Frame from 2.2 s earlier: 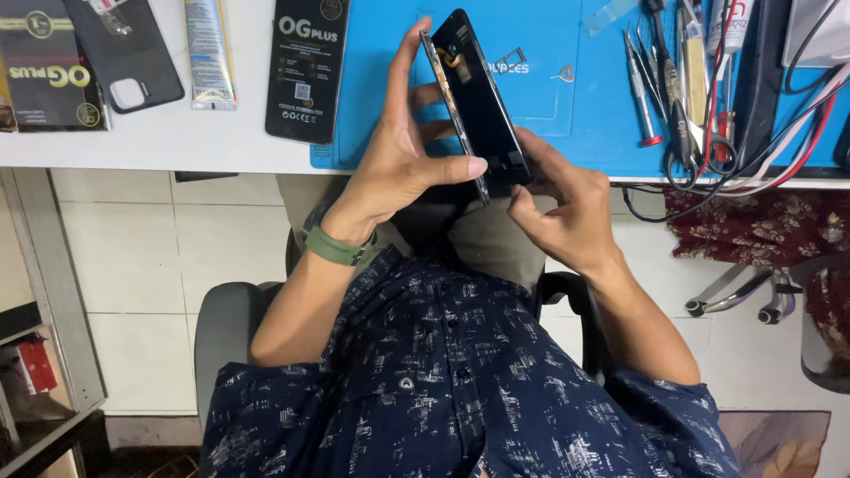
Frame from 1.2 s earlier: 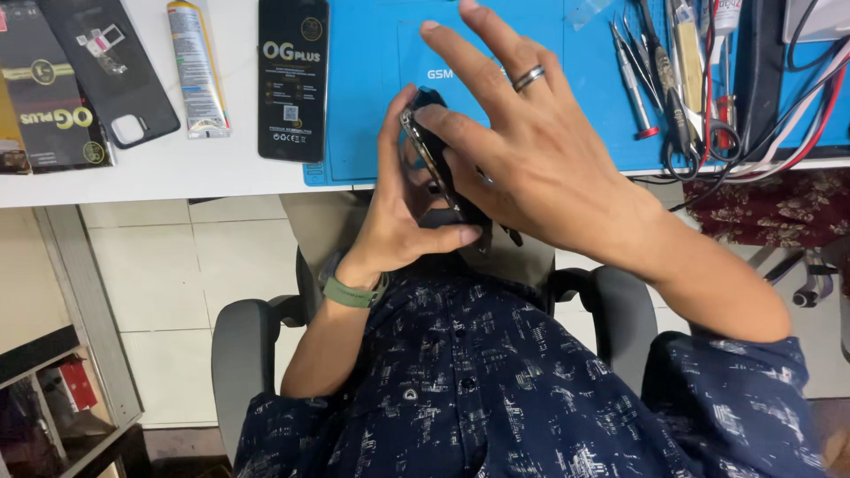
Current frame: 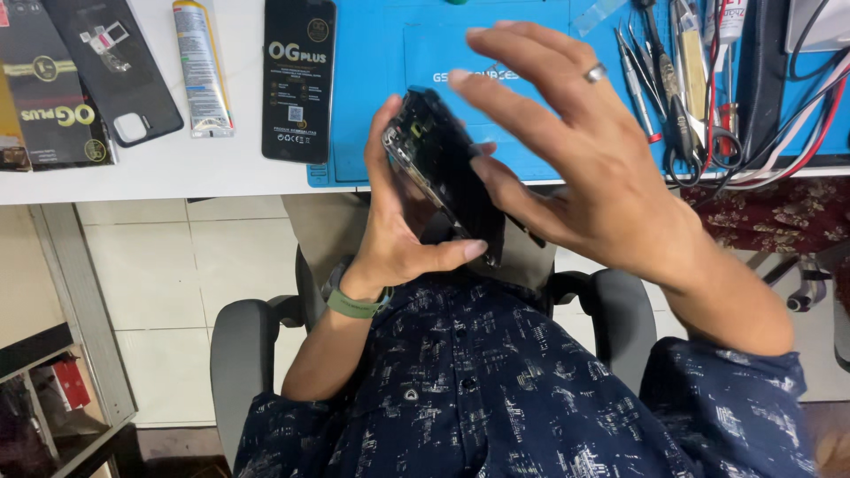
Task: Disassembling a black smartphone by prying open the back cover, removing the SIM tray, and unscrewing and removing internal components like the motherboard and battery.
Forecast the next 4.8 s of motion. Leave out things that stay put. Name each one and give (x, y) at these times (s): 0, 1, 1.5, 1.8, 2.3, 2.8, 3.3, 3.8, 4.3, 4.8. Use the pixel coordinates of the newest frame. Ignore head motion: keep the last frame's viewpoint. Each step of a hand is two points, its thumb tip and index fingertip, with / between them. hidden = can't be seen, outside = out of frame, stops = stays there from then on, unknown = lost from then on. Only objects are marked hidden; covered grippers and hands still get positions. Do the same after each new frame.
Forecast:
black smartphone body with screen: (436, 179) (413, 56) (404, 59) (392, 80) stops
phone back cover housing: (478, 166) (510, 127) (506, 131) (512, 131) (515, 143) (508, 144) (509, 147) (507, 149) stops
curved black tweezers: (647, 73) (647, 73) (647, 73) (639, 51) (652, 52) (537, 95) (538, 95) (536, 101) (523, 135) (526, 137)
left hand: (480, 250)/(396, 108) (420, 110)/(403, 29) (441, 115)/(430, 62) (487, 180)/(483, 77) (483, 191)/(466, 67) (481, 196)/(469, 73) (478, 197)/(471, 80) (475, 198)/(474, 90) (476, 199)/(499, 73) (476, 200)/(503, 76)
right hand: (478, 155)/(462, 89) (547, 99)/(529, 87) (569, 113)/(558, 105) (642, 62)/(638, 50) (645, 46)/(631, 39) (529, 115)/(531, 105) (530, 109)/(531, 103) (524, 116)/(527, 109) (529, 146)/(533, 143) (523, 142)/(527, 139)

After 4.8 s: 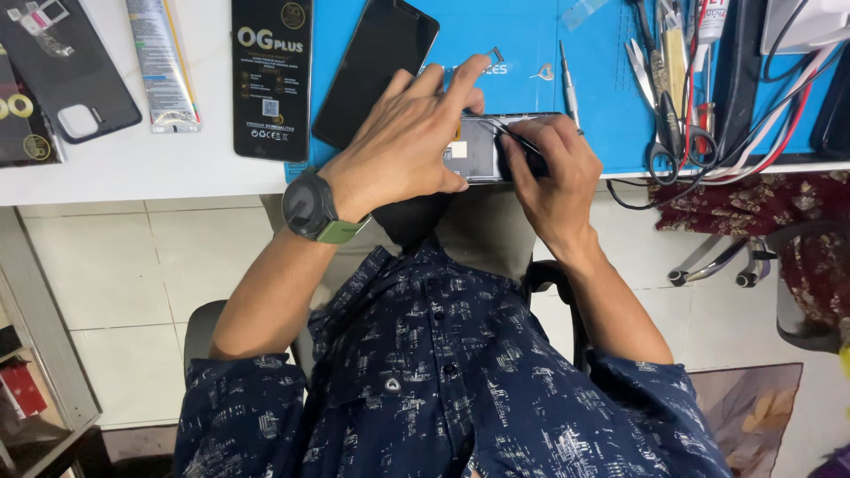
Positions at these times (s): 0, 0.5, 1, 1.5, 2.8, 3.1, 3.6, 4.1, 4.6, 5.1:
curved black tweezers: (518, 141) (512, 145) (504, 146) (527, 61) (512, 146) (504, 146) (504, 145) (504, 143) (492, 141) (486, 118)
left hand: (461, 197)/(491, 73) (464, 197)/(490, 79) (462, 197)/(479, 80) (466, 195)/(433, 79) (465, 198)/(464, 58) (460, 195)/(475, 65) (456, 194)/(479, 56) (458, 199)/(479, 72) (456, 197)/(471, 80) (459, 200)/(469, 77)
right hand: (510, 140)/(514, 138) (497, 146)/(502, 143) (500, 145)/(505, 143) (525, 70)/(530, 59) (503, 157)/(509, 146) (497, 151)/(496, 143) (497, 149)/(498, 145) (493, 146)/(491, 140) (484, 145)/(479, 138) (499, 127)/(497, 127)

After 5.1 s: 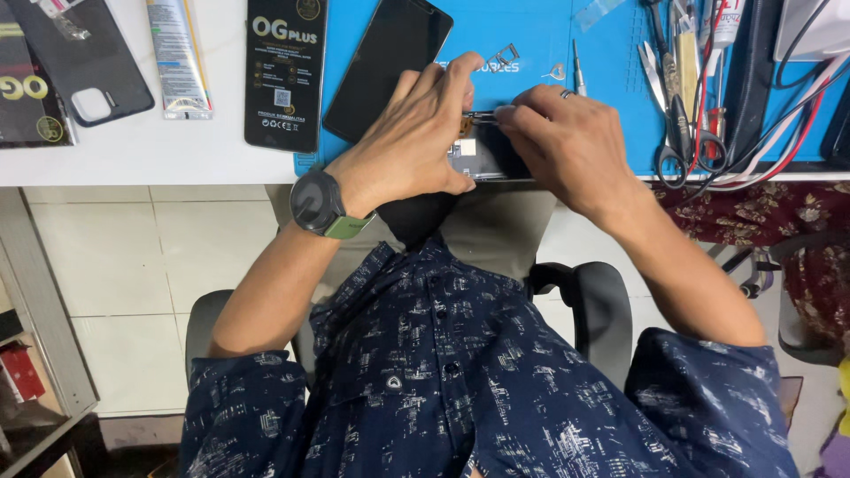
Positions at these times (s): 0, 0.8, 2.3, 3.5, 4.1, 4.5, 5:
curved black tweezers: (497, 117) (498, 119) (649, 110) stops
yellow utility knife: (688, 64) (688, 64) (688, 64) (785, 38) (502, 179) (514, 164) (522, 176)
left hand: (467, 198)/(482, 75) (468, 196)/(461, 137) (464, 145)/(463, 136) (472, 175)/(459, 181) (466, 176)/(444, 171) (472, 167)/(458, 165) (480, 177)/(463, 172)
right hand: (510, 126)/(507, 126) (510, 126)/(515, 128) (756, 58)/(747, 43) (784, 70)/(795, 28) (517, 195)/(512, 175) (535, 179)/(517, 155) (541, 191)/(527, 170)

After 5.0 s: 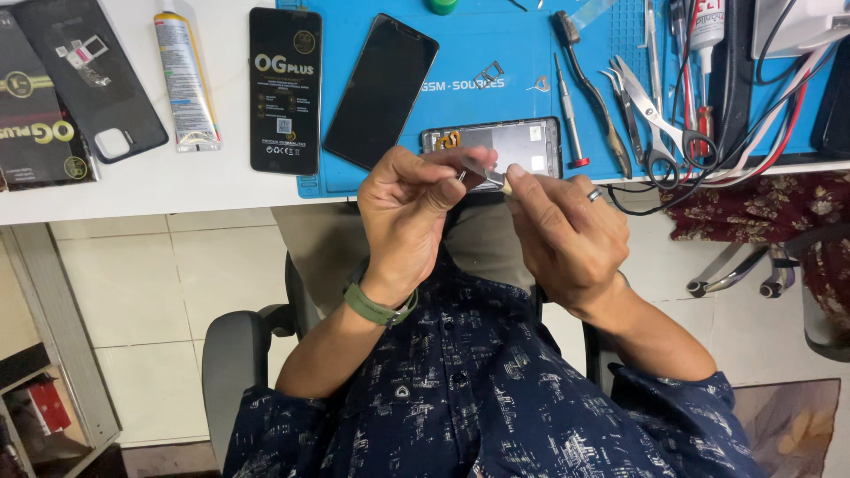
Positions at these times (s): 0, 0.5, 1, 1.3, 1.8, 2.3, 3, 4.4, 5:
yellow utility knife: (507, 185) (549, 195) (561, 192) (544, 200) (523, 202) (514, 198) (523, 205) (587, 188) (608, 206)
thin metal side button: (462, 175) (502, 184) (511, 180) (497, 170) (486, 180) (484, 178) (474, 174) (514, 187) (510, 175)
left hand: (464, 188)/(449, 184) (505, 194)/(487, 192) (511, 189)/(493, 187) (493, 182)/(480, 178) (486, 192)/(471, 188) (482, 192)/(463, 189) (469, 191)/(456, 190) (467, 187)/(446, 150) (471, 194)/(491, 171)
right hand: (524, 198)/(508, 179) (558, 206)/(552, 188) (561, 202)/(559, 184) (538, 213)/(539, 185) (525, 218)/(517, 187) (520, 215)/(508, 193) (522, 214)/(525, 211) (518, 209)/(531, 175) (533, 181)/(538, 172)

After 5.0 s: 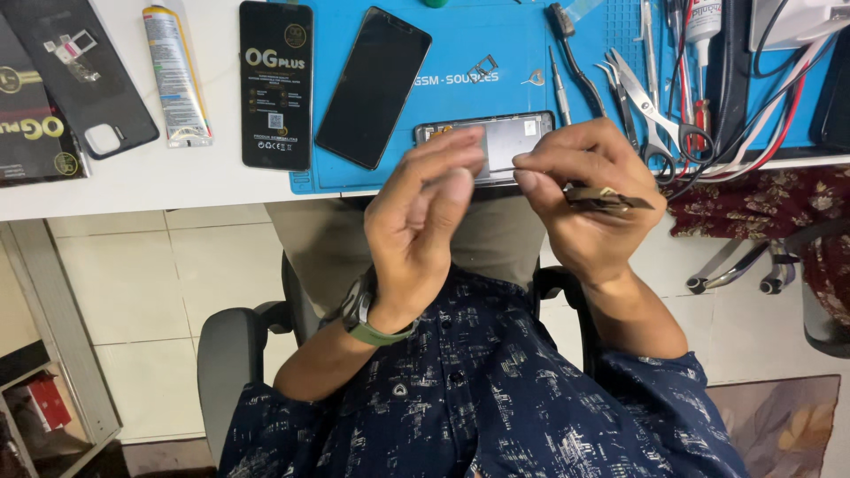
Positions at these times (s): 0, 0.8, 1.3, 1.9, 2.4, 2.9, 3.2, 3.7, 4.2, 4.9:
yellow utility knife: (600, 200) (568, 152) (521, 176) (509, 204) (576, 154) (582, 146) (495, 201) (488, 183) (572, 80) (576, 76)
thin metal side button: (502, 170) (472, 161) (465, 163) (485, 165) (500, 167) (476, 168) (459, 169) (457, 133) (456, 103) (456, 103)
left hand: (461, 189)/(481, 166) (466, 181)/(459, 194) (456, 183)/(447, 198) (464, 178)/(470, 169) (501, 198)/(495, 172) (474, 184)/(481, 194) (456, 185)/(464, 185) (456, 188)/(462, 193) (434, 106)/(436, 120) (452, 63)/(471, 65)
right hand: (525, 176)/(531, 167) (558, 183)/(555, 160) (513, 191)/(534, 179) (494, 186)/(489, 163) (527, 164)/(512, 157) (541, 169)/(556, 103) (502, 221)/(503, 193) (497, 205)/(500, 182) (560, 93)/(568, 64) (563, 89)/(567, 66)

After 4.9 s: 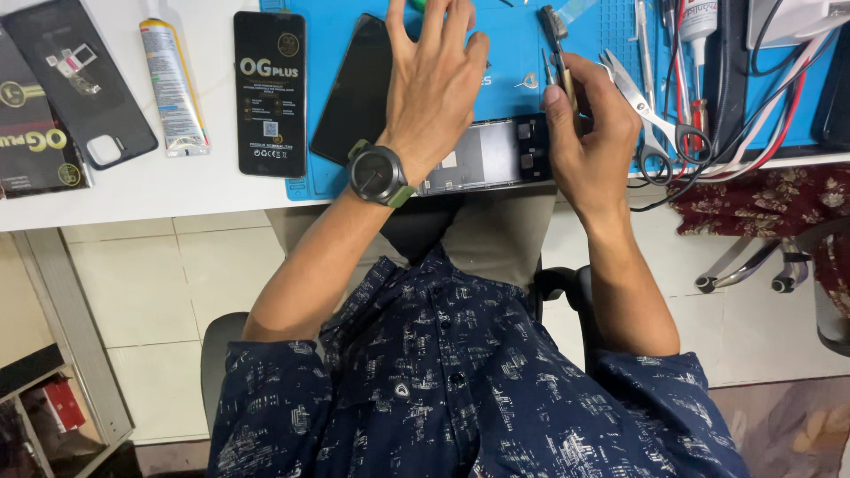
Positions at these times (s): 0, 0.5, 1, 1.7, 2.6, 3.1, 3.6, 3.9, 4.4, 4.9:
yellow utility knife: (567, 82) (574, 136) (577, 131) (496, 149) (496, 143) (496, 153) (494, 157) (485, 169) (496, 177) (479, 179)
short metal side button: hidden (519, 130) (511, 127) (473, 117) (479, 123) (481, 134) (482, 143) (472, 158) (468, 157) (464, 167)
left hand: (445, 70)/(463, 72) (495, 133)/(507, 139) (506, 144)/(505, 132) (461, 130)/(464, 128) (467, 140)/(468, 135) (466, 150)/(467, 155) (470, 158)/(471, 153) (463, 170)/(463, 168) (462, 168)/(459, 157) (453, 173)/(451, 168)
right hand: (554, 96)/(558, 72) (530, 135)/(519, 146) (521, 124)/(516, 136) (496, 174)/(504, 125) (495, 169)/(506, 125) (501, 177)/(505, 141) (499, 187)/(507, 152) (492, 201)/(496, 168) (493, 201)/(507, 166) (488, 201)/(480, 179)

